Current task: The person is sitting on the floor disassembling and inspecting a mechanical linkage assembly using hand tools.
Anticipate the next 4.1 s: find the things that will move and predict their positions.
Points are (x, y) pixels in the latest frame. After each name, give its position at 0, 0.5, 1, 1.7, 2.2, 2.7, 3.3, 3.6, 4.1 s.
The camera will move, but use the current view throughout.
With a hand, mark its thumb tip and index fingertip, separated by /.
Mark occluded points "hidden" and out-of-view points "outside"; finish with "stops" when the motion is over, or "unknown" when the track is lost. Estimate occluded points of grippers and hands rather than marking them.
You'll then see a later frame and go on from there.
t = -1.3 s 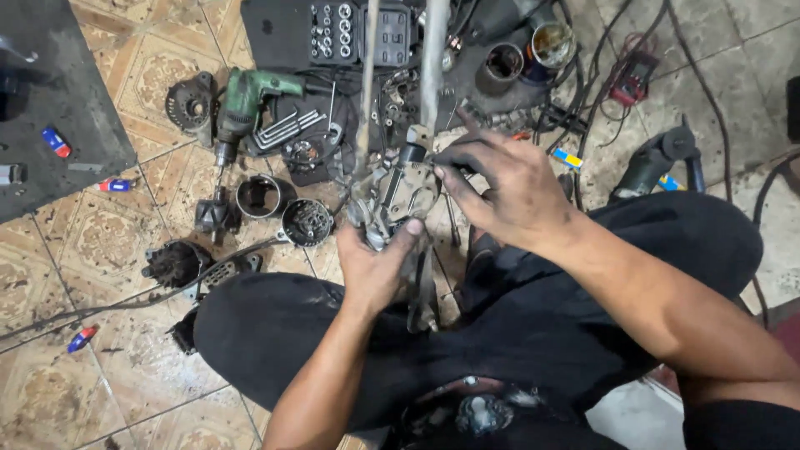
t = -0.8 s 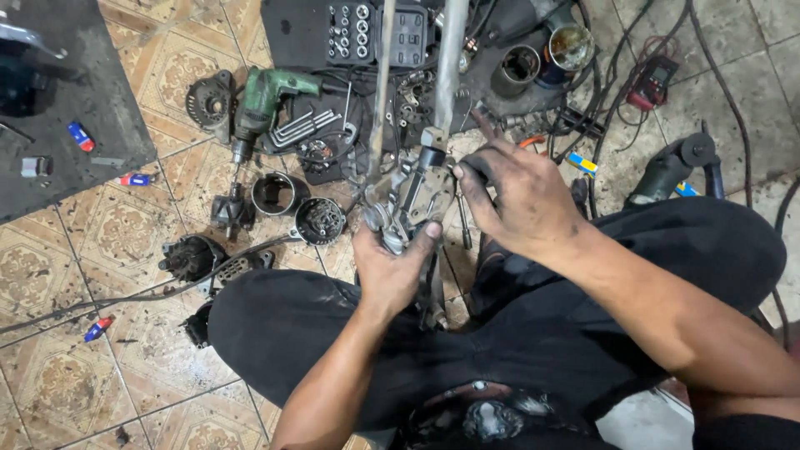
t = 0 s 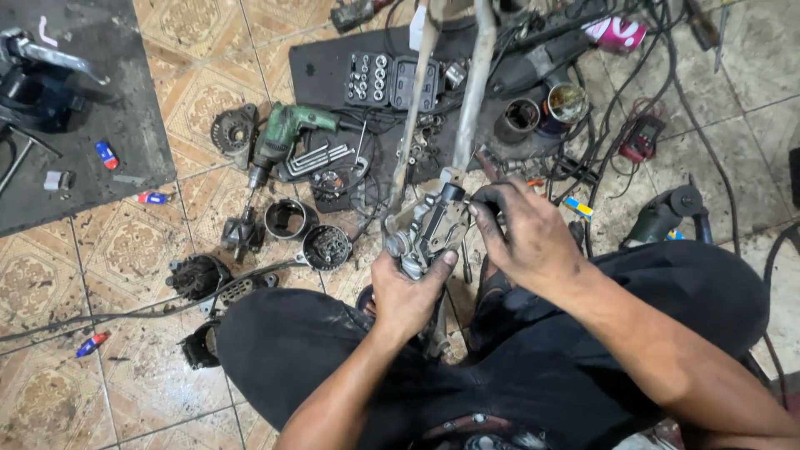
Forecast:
left hand: (461, 245)/(431, 250) (456, 252)/(431, 257) (440, 247)/(422, 237) (451, 254)/(436, 238) (457, 259)/(432, 221) (467, 252)/(438, 256) stops
right hand: (479, 210)/(480, 206) (479, 208)/(478, 199) (472, 206)/(470, 193) (482, 214)/(484, 202) (479, 217)/(482, 210) (489, 212)/(482, 219) stops

